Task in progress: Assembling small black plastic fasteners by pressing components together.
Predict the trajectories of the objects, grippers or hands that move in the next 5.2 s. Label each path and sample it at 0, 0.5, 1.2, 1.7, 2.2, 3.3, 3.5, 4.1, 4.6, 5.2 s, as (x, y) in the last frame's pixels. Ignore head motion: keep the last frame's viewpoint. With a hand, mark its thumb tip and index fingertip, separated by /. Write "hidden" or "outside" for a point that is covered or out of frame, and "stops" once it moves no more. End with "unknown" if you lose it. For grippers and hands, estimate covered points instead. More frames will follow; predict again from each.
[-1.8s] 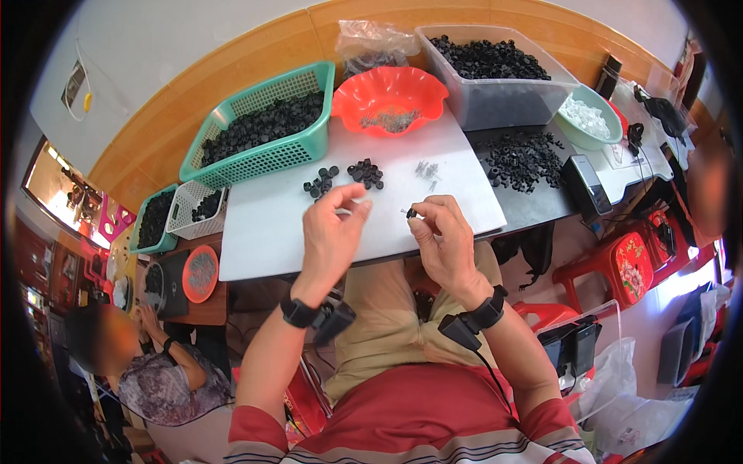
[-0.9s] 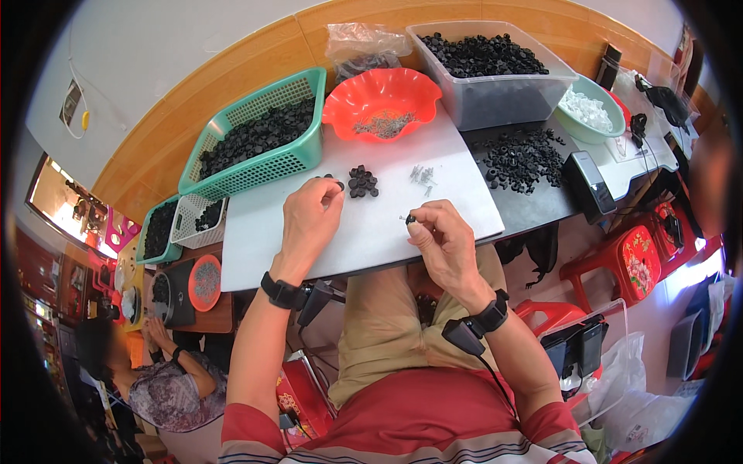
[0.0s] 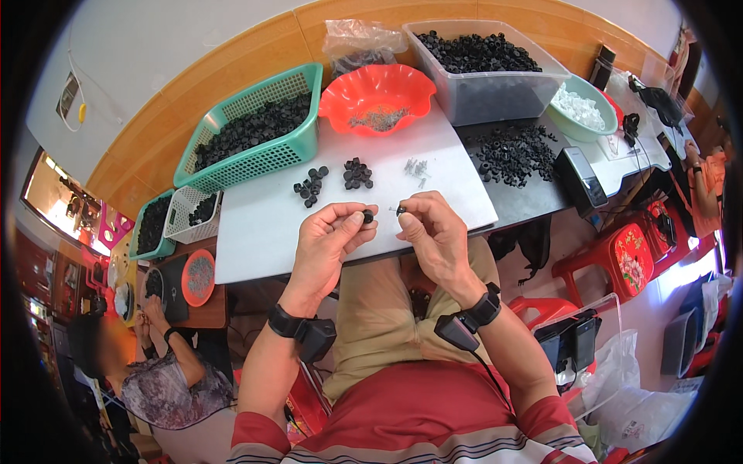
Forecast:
small black plastic insert with metal pin: (401, 210) (398, 217) (388, 230) (385, 236) (386, 240) (395, 243) (396, 243) (398, 245) hidden hidden
round black plastic cap: (367, 217) (369, 223) (373, 231) (378, 235) (381, 239) (389, 240) (391, 242) (395, 244) (401, 247) (406, 253)
left hand: (360, 216)/(365, 209) (357, 224)/(363, 214) (357, 232)/(367, 219) (362, 235)/(372, 224) (367, 237)/(375, 227) (376, 244)/(386, 231) (379, 244)/(387, 231) (385, 247)/(393, 234) (391, 251)/(399, 240) (395, 255)/(403, 246)
right hand: (400, 217)/(401, 207) (397, 225)/(398, 212) (389, 239)/(391, 226) (387, 246)/(388, 231) (388, 250)/(389, 234) (399, 251)/(399, 234) (401, 252)/(402, 236) (414, 255)/(406, 236) (416, 255)/(409, 240) (404, 263)/(414, 249)

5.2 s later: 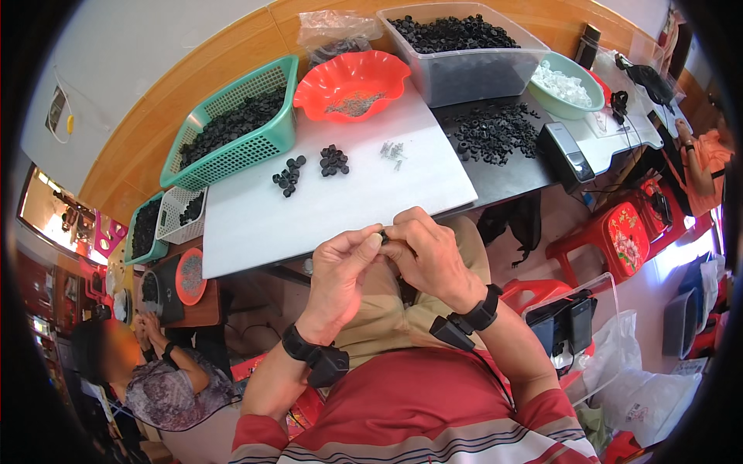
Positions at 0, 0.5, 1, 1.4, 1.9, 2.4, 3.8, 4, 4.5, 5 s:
round black plastic cap: (383, 237) (361, 233) (352, 233) (344, 227) (343, 227) (293, 160) hidden hidden hidden hidden
left hand: (371, 238)/(380, 230) (352, 237)/(359, 224) (358, 244)/(352, 224) (352, 236)/(345, 218) (349, 237)/(344, 219) (297, 170)/(290, 156) (296, 203)/(289, 190) (298, 204)/(290, 191) stops
right hand: (382, 246)/(391, 232) (381, 233)/(386, 208) (381, 210)/(386, 203) (383, 210)/(389, 205) (385, 208)/(392, 205) (389, 208)/(396, 206) stops

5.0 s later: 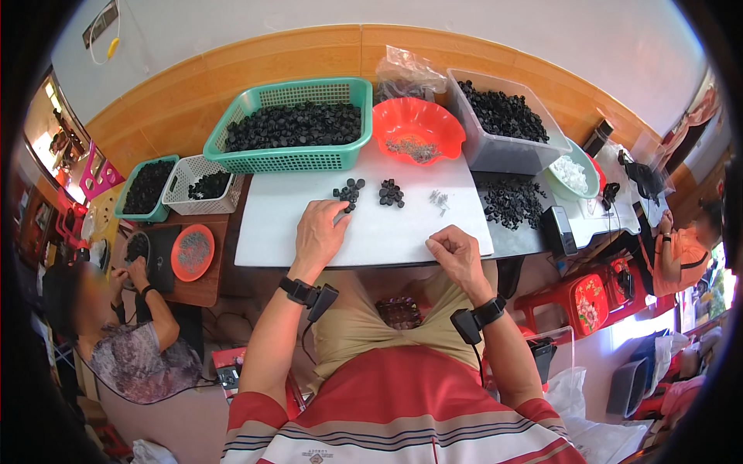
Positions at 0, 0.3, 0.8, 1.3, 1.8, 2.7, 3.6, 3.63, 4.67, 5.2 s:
right hand: (428, 243)/(432, 245) (429, 243)/(433, 245) (428, 243)/(432, 245) (428, 242)/(432, 245) (430, 243)/(434, 245) (431, 242)/(435, 244) (458, 210)/(461, 203) (458, 210)/(460, 202) (451, 217)/(448, 209) (435, 230)/(437, 224)

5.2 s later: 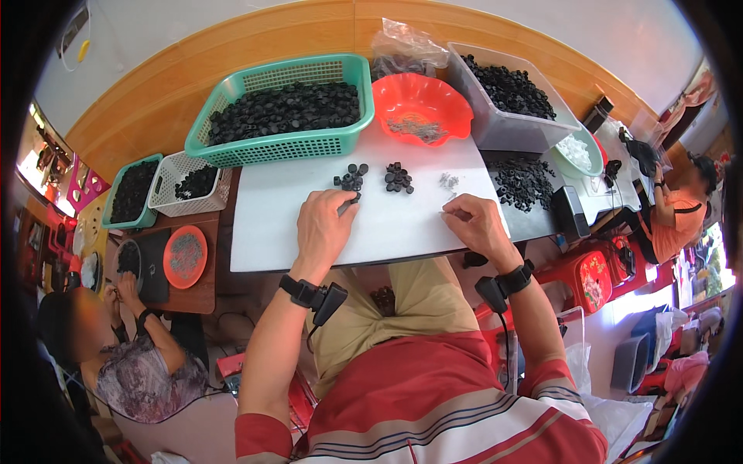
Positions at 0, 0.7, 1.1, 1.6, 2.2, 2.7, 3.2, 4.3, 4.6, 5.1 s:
thin metal pin: (442, 212) (438, 221) (411, 236) (414, 247) hidden hidden hidden hidden hidden (418, 236)
small black plastic insert: hidden (355, 210) (379, 229) (405, 245) (413, 255) (415, 251) (422, 247) (421, 245) (421, 246) (425, 237)
left hand: (354, 208)/(350, 197) (357, 217)/(358, 201) (371, 229)/(374, 222) (397, 242)/(401, 237) (403, 254)/(407, 248) (403, 249)/(406, 246) (409, 245)/(414, 237) (407, 238)/(415, 237) (406, 240)/(412, 240) (399, 234)/(397, 226)
right hand: (448, 217)/(449, 210) (441, 226)/(443, 221) (416, 244)/(417, 237) (421, 254)/(419, 246) (428, 262)/(426, 253) (424, 261)/(419, 244) (425, 257)/(421, 235) (424, 254)/(423, 238) (424, 253)/(424, 239) (420, 245)/(429, 229)

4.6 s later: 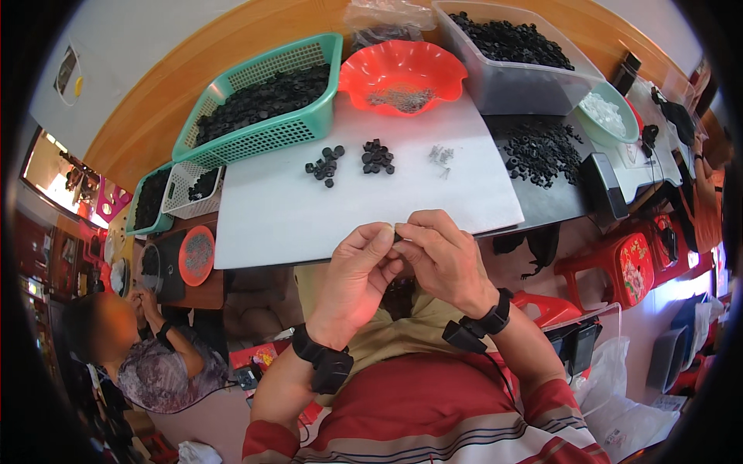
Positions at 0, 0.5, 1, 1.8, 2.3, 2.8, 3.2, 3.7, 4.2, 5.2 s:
thin metal pin: hidden (394, 224) (399, 217) (390, 223) (379, 224) (369, 226) hidden hidden hidden hidden
small black plastic insert: (397, 237) (402, 225) (409, 219) (399, 222) (388, 224) (377, 226) (376, 228) (379, 230) stops
round black plastic cap: (310, 167) (310, 167) (309, 169) (311, 196) (335, 215) (359, 224) (367, 227) (373, 229) (377, 229) (380, 229)
left hand: (378, 230)/(388, 230) (370, 222)/(372, 213) (306, 176)/(303, 161) (300, 202)/(306, 189) (321, 217)/(330, 202) (342, 224)/(355, 211) (352, 227)/(364, 213) (358, 231)/(366, 220) (362, 232)/(371, 219) (368, 232)/(377, 220)
right hand: (401, 245)/(397, 228) (399, 235)/(405, 215) (406, 229)/(410, 212) (398, 234)/(400, 215) (387, 235)/(388, 217) (380, 235)/(379, 218) (379, 238)/(376, 221) (384, 238)/(378, 221) (387, 239)/(384, 221) (400, 239)/(386, 222)

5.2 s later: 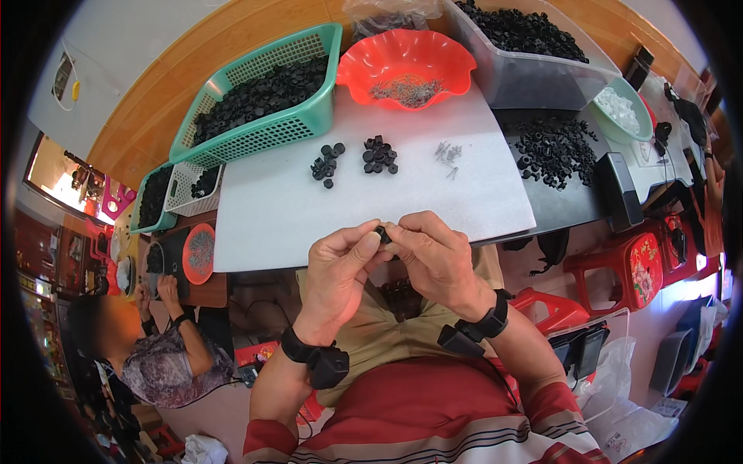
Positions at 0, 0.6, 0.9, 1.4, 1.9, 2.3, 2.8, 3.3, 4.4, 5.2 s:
round black plastic cap: (382, 234) (388, 238) (391, 240) (370, 240) (345, 234) (319, 223) (300, 201) stops
left hand: (369, 237)/(379, 224) (379, 244)/(385, 228) (383, 246)/(389, 231) (357, 244)/(365, 229) (352, 245)/(347, 225) (328, 232)/(318, 215) (309, 208)/(300, 191) (308, 206)/(299, 190) (310, 205)/(304, 194) (311, 205)/(305, 192)
right hand: (404, 244)/(388, 227) (407, 243)/(394, 230) (398, 247)/(397, 233) (392, 262)/(396, 232) (399, 247)/(402, 236) (417, 258)/(417, 250) (497, 240)/(498, 224) (492, 168)/(494, 157) (480, 180)/(483, 166) (480, 177)/(482, 163)

